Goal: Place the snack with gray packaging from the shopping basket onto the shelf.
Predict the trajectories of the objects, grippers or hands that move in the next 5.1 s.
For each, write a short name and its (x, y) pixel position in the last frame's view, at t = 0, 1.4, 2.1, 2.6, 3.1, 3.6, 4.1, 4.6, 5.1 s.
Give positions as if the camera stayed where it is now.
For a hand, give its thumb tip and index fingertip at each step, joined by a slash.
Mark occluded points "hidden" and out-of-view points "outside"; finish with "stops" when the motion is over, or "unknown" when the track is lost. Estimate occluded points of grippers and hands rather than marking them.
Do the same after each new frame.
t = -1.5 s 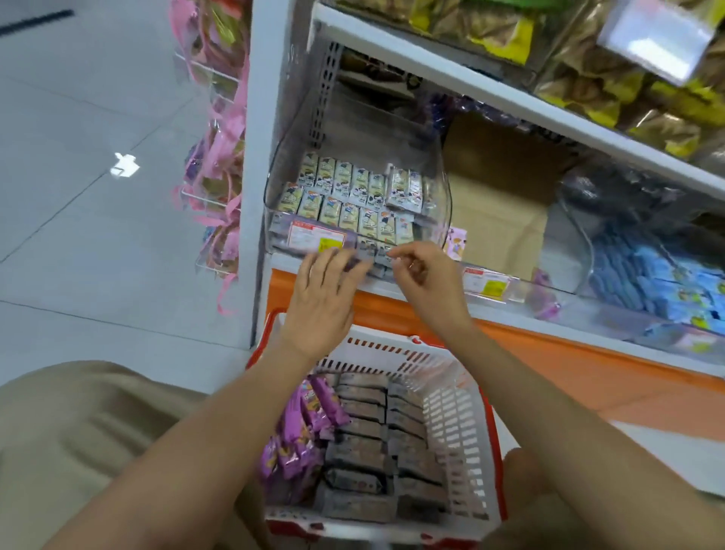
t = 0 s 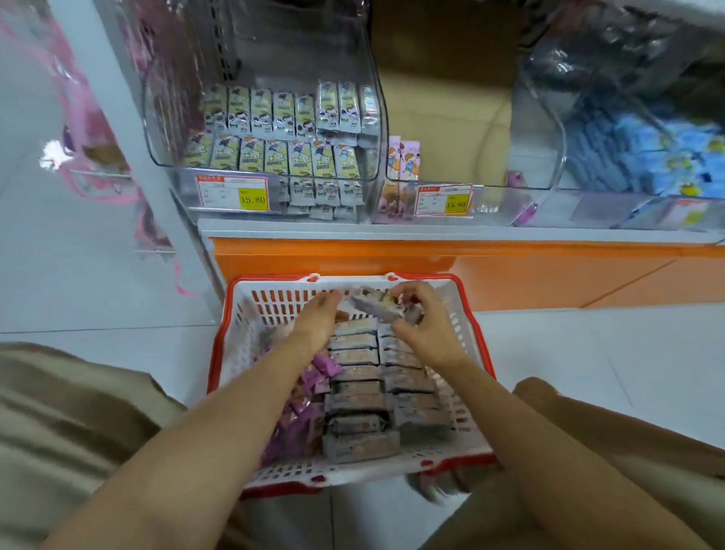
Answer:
gray snack packet: (375, 304) (302, 103) (307, 111) stops
gray snack packet: hidden hidden hidden hidden hidden hidden (370, 301) (343, 249) (298, 110)
left hand: (339, 289)/(342, 299) (236, 218)/(248, 164) (243, 235)/(242, 159) (336, 320)/(343, 280) (327, 327)/(330, 284) (324, 328)/(329, 286) (344, 284)/(350, 303) (315, 230)/(310, 226) (235, 224)/(229, 160)
right hand: (392, 321)/(390, 295) (300, 99)/(311, 97) (305, 114)/(293, 106) (386, 303)/(378, 296) (395, 380)/(391, 367) (394, 365)/(390, 345) (391, 308)/(389, 293) (358, 277)/(356, 258) (295, 119)/(302, 110)

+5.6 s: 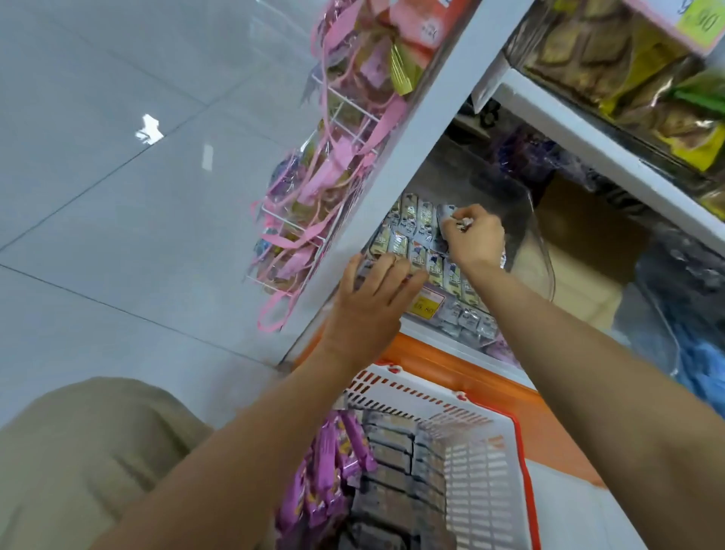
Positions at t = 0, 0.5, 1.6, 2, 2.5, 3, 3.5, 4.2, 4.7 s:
gray snack packet: hidden hidden hidden hidden (456, 421) (453, 361) (451, 246) (433, 211) (437, 217)
left hand: (382, 308)/(413, 269) (378, 314)/(412, 270) (400, 426)/(416, 378) (388, 426)/(408, 380) (440, 397)/(437, 415) (453, 337)/(440, 350) (377, 319)/(412, 264) (386, 306)/(412, 266) (378, 314)/(409, 266)
right hand: (445, 220)/(451, 217) (461, 233)/(462, 224) (424, 532)/(424, 516) (428, 526)/(426, 503) (483, 453)/(492, 435) (484, 397)/(487, 381) (471, 256)/(472, 255) (434, 209)/(440, 205) (448, 224)/(453, 207)

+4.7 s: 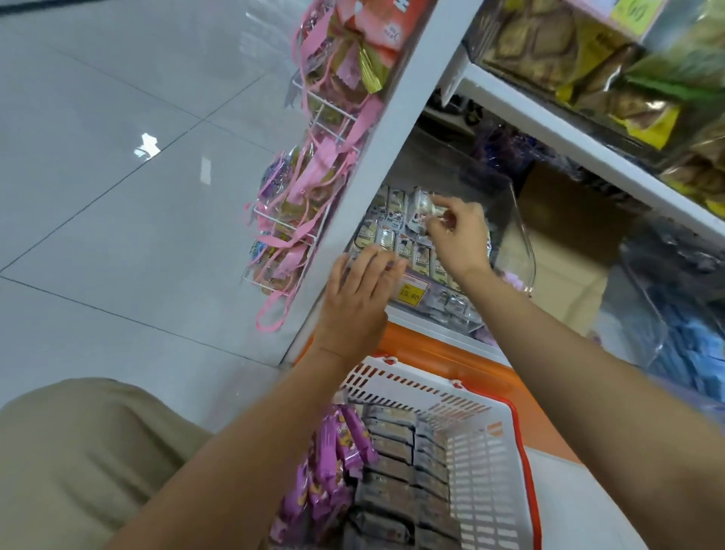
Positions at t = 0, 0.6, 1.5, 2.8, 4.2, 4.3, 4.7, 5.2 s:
gray snack packet: hidden hidden hidden (466, 322) (403, 204) stops
left hand: (368, 304)/(393, 256) (405, 385)/(421, 349) (373, 408)/(398, 364) (413, 324)/(425, 307) (361, 298)/(395, 255) (363, 302)/(396, 254) (400, 381)/(421, 339) (408, 412)/(422, 366)
right hand: (429, 215)/(434, 199) (466, 366)/(459, 357) (396, 506)/(395, 481) (476, 355)/(489, 336) (410, 210)/(414, 197) (422, 212)/(421, 201) (474, 331)/(467, 326) (437, 497)/(432, 482)

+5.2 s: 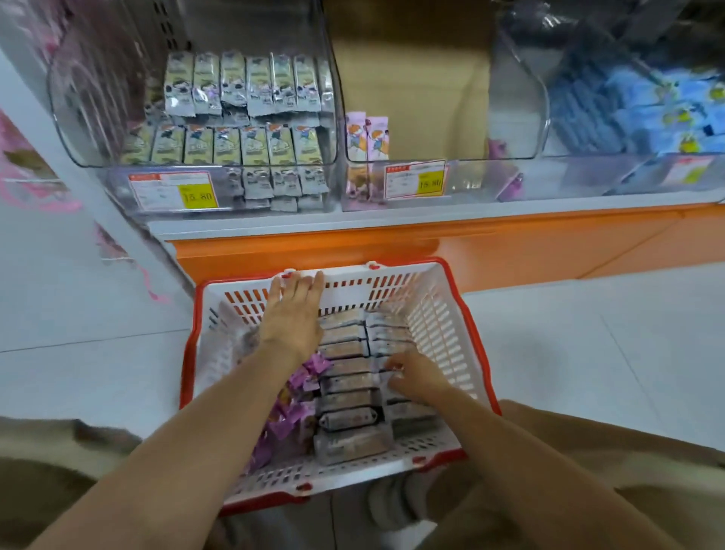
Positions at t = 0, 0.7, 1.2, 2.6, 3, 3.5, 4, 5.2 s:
gray snack packet: hidden hidden (336, 287) (153, 72) (167, 90) (144, 81) stops
left hand: (322, 316)/(318, 265) (315, 321)/(314, 273) (298, 271)/(313, 284) (137, 219)/(123, 160) (142, 215)/(124, 158) (165, 245)/(128, 168) (286, 310)/(284, 261) (293, 315)/(284, 265)
right hand: (389, 376)/(385, 364) (381, 362)/(382, 353) (349, 297)/(352, 280) (131, 79)/(143, 62) (159, 97)/(153, 87) (160, 115)/(134, 111) (348, 308)/(339, 303) (363, 369)/(365, 352)

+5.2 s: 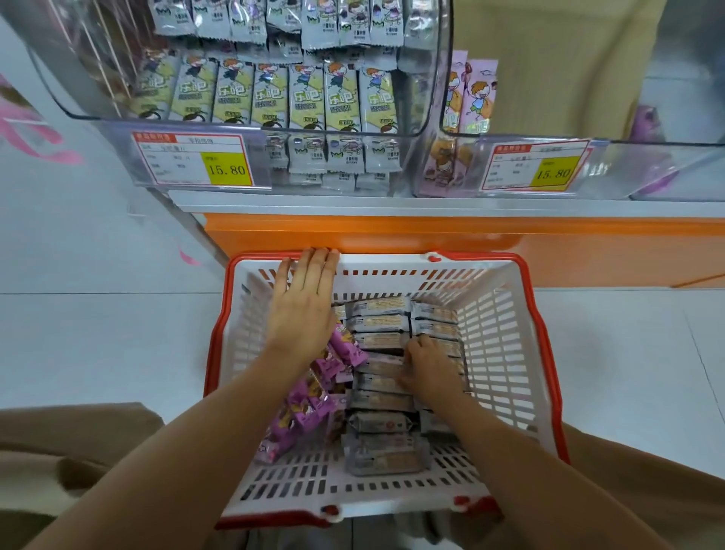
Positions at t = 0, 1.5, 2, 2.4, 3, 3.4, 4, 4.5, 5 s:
gray snack packet: hidden (282, 172) (343, 58) (377, 79) (391, 93) stops
gray snack packet: hidden hidden hidden hidden hidden hidden (382, 342) (378, 345) (383, 306)
left hand: (332, 304)/(328, 247) (241, 210)/(249, 172) (209, 202)/(160, 86) (193, 205)/(177, 100) (206, 213)/(170, 96) (313, 305)/(328, 262) (321, 313)/(329, 256) (323, 313)/(327, 258) (370, 321)/(374, 286)
right hand: (402, 368)/(406, 349) (306, 242)/(315, 193) (338, 70)/(354, 38) (366, 80)/(388, 91) (382, 97)/(381, 85) (423, 278)/(418, 271) (398, 344)/(401, 334) (392, 353)/(397, 330) (395, 304)/(409, 279)

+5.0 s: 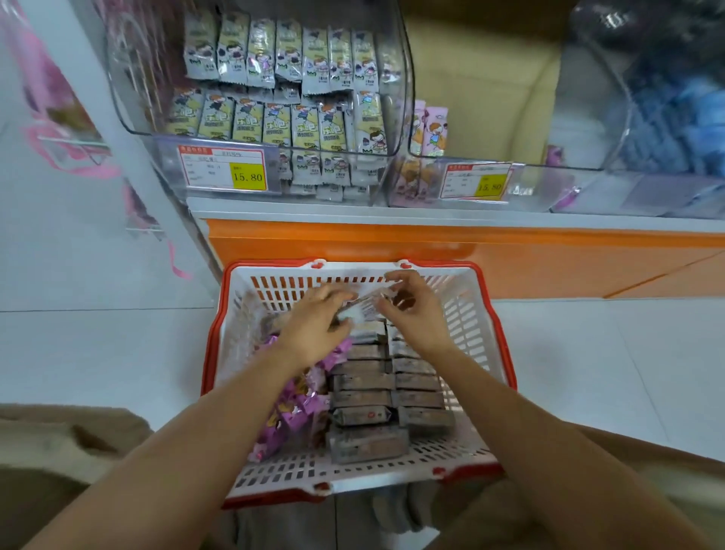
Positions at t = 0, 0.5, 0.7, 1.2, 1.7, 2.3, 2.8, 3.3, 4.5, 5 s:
gray snack packet: (365, 302) (346, 256) (350, 218) (322, 102) (330, 109) (341, 128) (341, 128) (341, 128) (341, 128) hidden
gray snack packet: hidden hidden hidden hidden hidden (360, 329) (360, 329) (355, 331) (337, 256) (302, 109)
left hand: (353, 316)/(355, 287) (353, 273)/(363, 275) (326, 235)/(327, 211) (257, 218)/(251, 123) (252, 223)/(257, 130) (321, 295)/(334, 255) (319, 309)/(318, 254) (309, 306)/(315, 259) (340, 267)/(357, 284) (252, 216)/(236, 125)
right hand: (375, 299)/(386, 279) (353, 293)/(369, 264) (358, 245)/(369, 219) (334, 100)/(344, 91) (336, 124)/(351, 135) (393, 289)/(385, 280) (387, 334)/(390, 323) (369, 344)/(377, 324) (342, 286)/(358, 256) (320, 123)/(334, 104)

